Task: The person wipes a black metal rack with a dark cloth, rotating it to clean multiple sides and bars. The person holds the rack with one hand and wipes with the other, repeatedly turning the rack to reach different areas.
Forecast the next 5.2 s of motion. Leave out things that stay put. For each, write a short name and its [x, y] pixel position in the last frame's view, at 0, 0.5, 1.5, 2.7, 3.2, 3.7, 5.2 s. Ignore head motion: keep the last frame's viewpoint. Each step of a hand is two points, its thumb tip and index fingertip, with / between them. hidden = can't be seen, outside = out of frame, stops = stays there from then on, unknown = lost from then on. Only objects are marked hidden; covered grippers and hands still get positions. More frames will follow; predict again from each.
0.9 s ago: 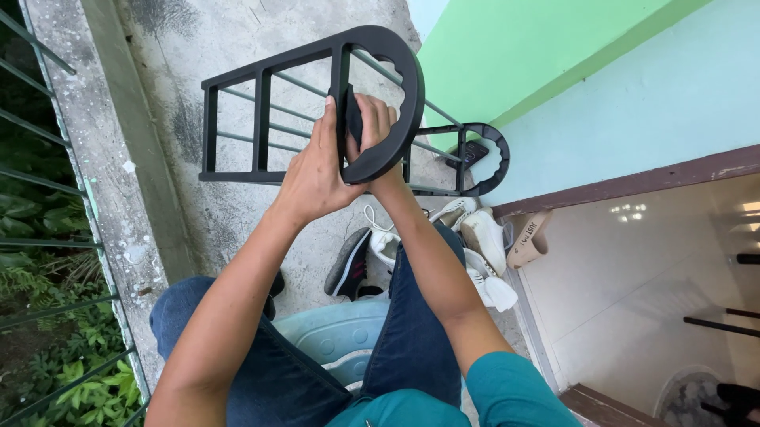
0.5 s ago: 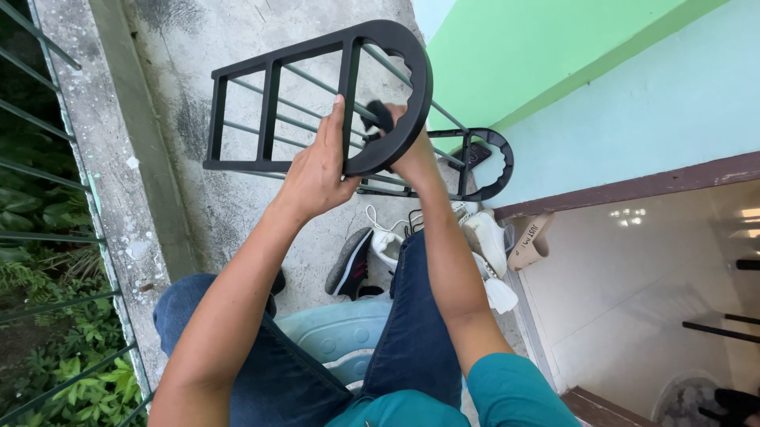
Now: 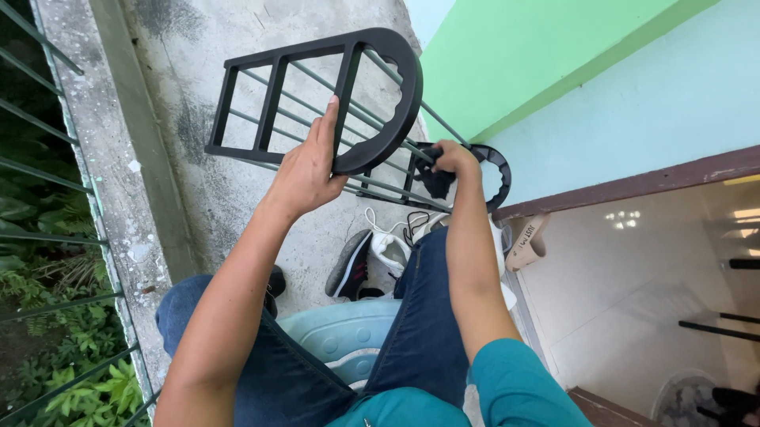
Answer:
black metal shoe rack: [350, 125] [342, 121] [336, 123] stops
dark cloth: [435, 173] [430, 163] [350, 99] [348, 103] [345, 102] [345, 101] [363, 189]
left hand: [334, 171]/[334, 97] [337, 145]/[338, 117] [339, 150]/[349, 135] [333, 152]/[345, 134] [331, 151]/[344, 130] [332, 151]/[344, 129] [382, 136]/[360, 127]
right hand: [432, 169]/[432, 155] [429, 153]/[426, 145] [359, 121]/[358, 96] [342, 115]/[350, 98] [345, 113]/[350, 99] [344, 113]/[351, 102] [346, 167]/[346, 164]

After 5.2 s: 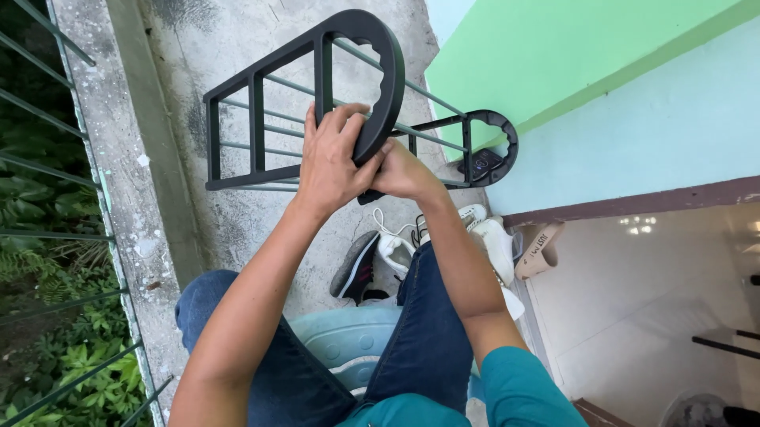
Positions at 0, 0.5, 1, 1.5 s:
dark cloth: [370, 195] [379, 172] [415, 178] [413, 150]
left hand: [392, 143]/[370, 133] [363, 145]/[352, 134] [268, 107]/[265, 103] [243, 100]/[235, 100]
right hand: [354, 171]/[354, 168] [370, 179]/[371, 170] [416, 184]/[411, 175] [427, 153]/[417, 151]

